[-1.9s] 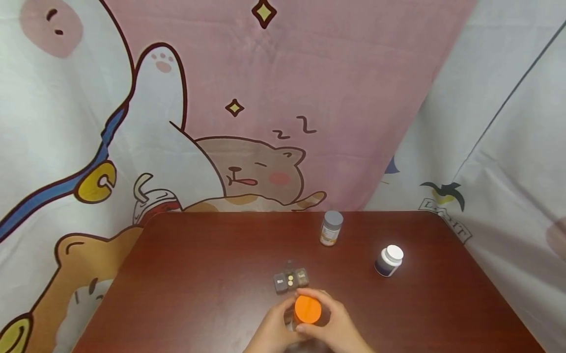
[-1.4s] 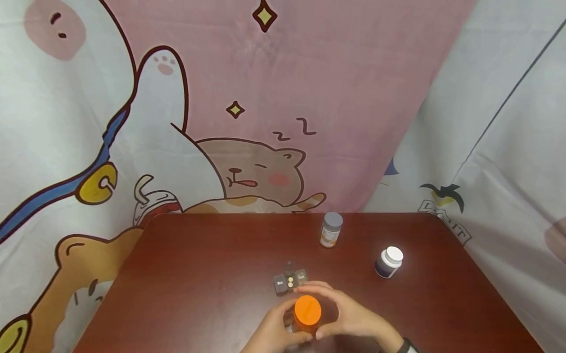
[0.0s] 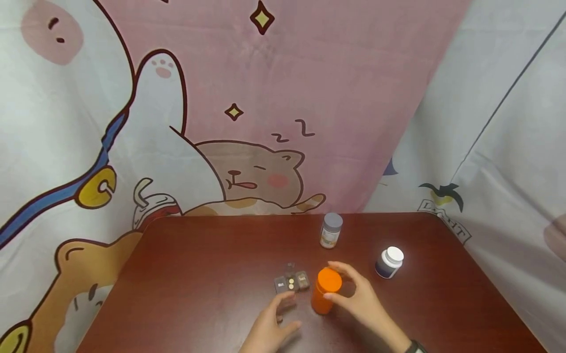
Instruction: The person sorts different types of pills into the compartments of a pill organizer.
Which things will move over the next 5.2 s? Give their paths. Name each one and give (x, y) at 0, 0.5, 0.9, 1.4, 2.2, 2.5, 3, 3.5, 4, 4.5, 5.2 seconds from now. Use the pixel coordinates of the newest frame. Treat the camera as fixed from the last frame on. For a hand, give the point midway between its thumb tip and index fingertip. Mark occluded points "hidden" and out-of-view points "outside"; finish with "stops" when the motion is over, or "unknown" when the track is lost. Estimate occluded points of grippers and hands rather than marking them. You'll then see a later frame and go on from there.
orange pill bottle: (325, 291) (360, 248) stops
translucent gray pill organizer: (292, 282) (292, 282) (292, 282) (292, 282) (290, 286) (288, 284) (289, 283) (287, 283) (276, 285) stops
left hand: (298, 311) (281, 305) (275, 298) (275, 289) (282, 289) (282, 290) (282, 289) (279, 288) (277, 286) (275, 282) (275, 282)
right hand: (326, 282) (361, 239) (363, 239) (323, 267) (291, 291) (292, 305) (292, 308) (288, 301) (279, 290) stops

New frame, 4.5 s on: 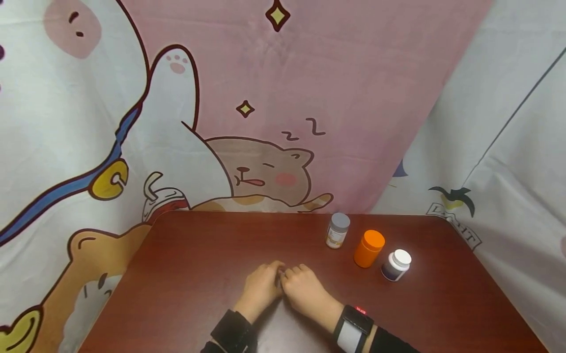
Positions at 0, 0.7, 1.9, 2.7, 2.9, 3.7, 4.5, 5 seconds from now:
translucent gray pill organizer: (280, 279) (283, 278) (283, 281) (294, 284) stops
gray pill bottle with label: (337, 234) (337, 234) (337, 234) (337, 234) (337, 234) (333, 237) (337, 272) (320, 315)
gray bottle cap with orange inner rim: (341, 221) (341, 221) (341, 221) (341, 221) (341, 221) (336, 221) (341, 260) (326, 302)
left hand: (281, 279) (281, 279) (282, 283) (282, 285) (282, 286) (271, 299) (281, 307) (306, 320)
right hand: (284, 285) (285, 288) (285, 287) (286, 263) (287, 262) (330, 223) (333, 262) (314, 306)

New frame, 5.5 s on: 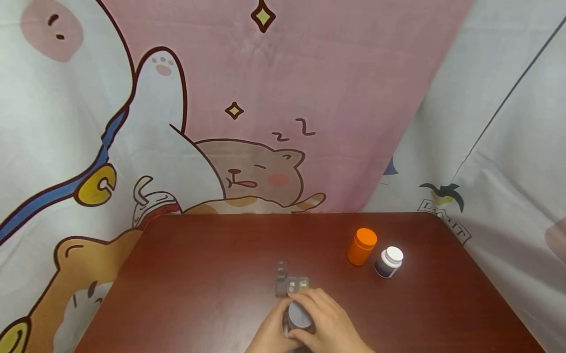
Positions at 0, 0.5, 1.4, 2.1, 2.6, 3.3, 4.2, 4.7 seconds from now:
right hand: (287, 319) (295, 317) (300, 317) (301, 322) (287, 321) (312, 321) (299, 318) (302, 316)

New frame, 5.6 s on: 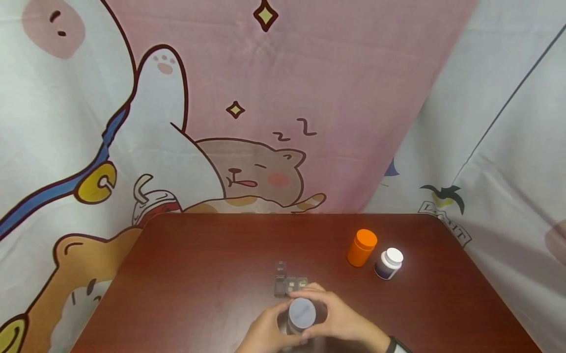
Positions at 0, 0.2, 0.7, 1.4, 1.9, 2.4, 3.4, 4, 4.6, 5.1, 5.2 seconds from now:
gray bottle cap with orange inner rim: (302, 313) (302, 313) (302, 312) (303, 313) (302, 312) (303, 313) (311, 310) (361, 315) (362, 319) (363, 323) (361, 324)
right hand: (295, 319) (295, 318) (300, 318) (300, 313) (304, 320) (296, 319) (310, 316) (357, 324) (384, 316) (370, 328) (369, 332)

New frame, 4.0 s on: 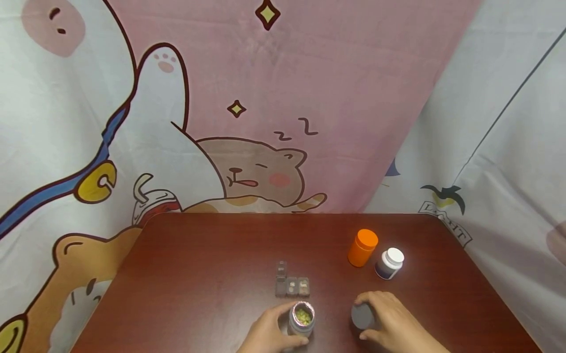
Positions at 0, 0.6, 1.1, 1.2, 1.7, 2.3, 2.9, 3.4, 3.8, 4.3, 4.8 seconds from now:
translucent gray pill organizer: (293, 285) (293, 285) (293, 285) (293, 285) (293, 285) (293, 285) (292, 285) (282, 283) stops
gray pill bottle with label: (301, 322) (301, 321) (301, 322) (301, 321) (301, 321) (302, 322) (306, 312) (302, 282) (298, 281) (294, 281) (291, 281)
left hand: (304, 327) (304, 327) (303, 327) (303, 327) (304, 325) (271, 297) (280, 281) stops
right hand: (358, 324) (385, 316) (371, 328) (370, 333) (356, 333) (308, 327) (301, 317) (299, 286) (294, 284) (292, 281) (292, 278)

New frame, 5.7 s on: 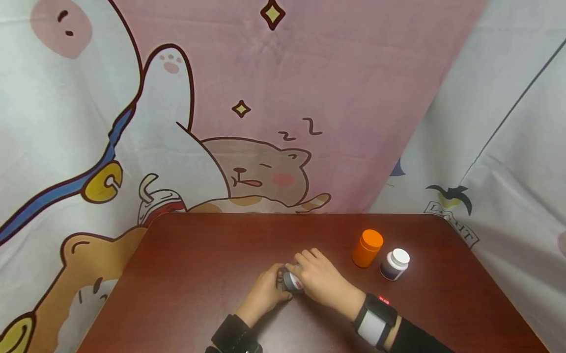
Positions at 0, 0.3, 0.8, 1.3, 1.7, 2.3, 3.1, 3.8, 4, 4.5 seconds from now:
translucent gray pill organizer: (281, 282) (281, 283) (281, 283) (289, 284) (297, 283) stops
gray pill bottle with label: (294, 281) (293, 283) (293, 281) (306, 276) (314, 306) (311, 324) stops
gray bottle cap with orange inner rim: (376, 324) (376, 324) (376, 324) (376, 324) (376, 324) (376, 324) (376, 324) (374, 322) (361, 314) (333, 298)
left hand: (286, 285) (286, 285) (287, 285) (288, 285) (288, 285) (287, 286) (304, 330) (315, 329) stops
right hand: (295, 276) (292, 277) (294, 277) (307, 278) (311, 307) (308, 326) (355, 322) (362, 319) (353, 309) (336, 305)

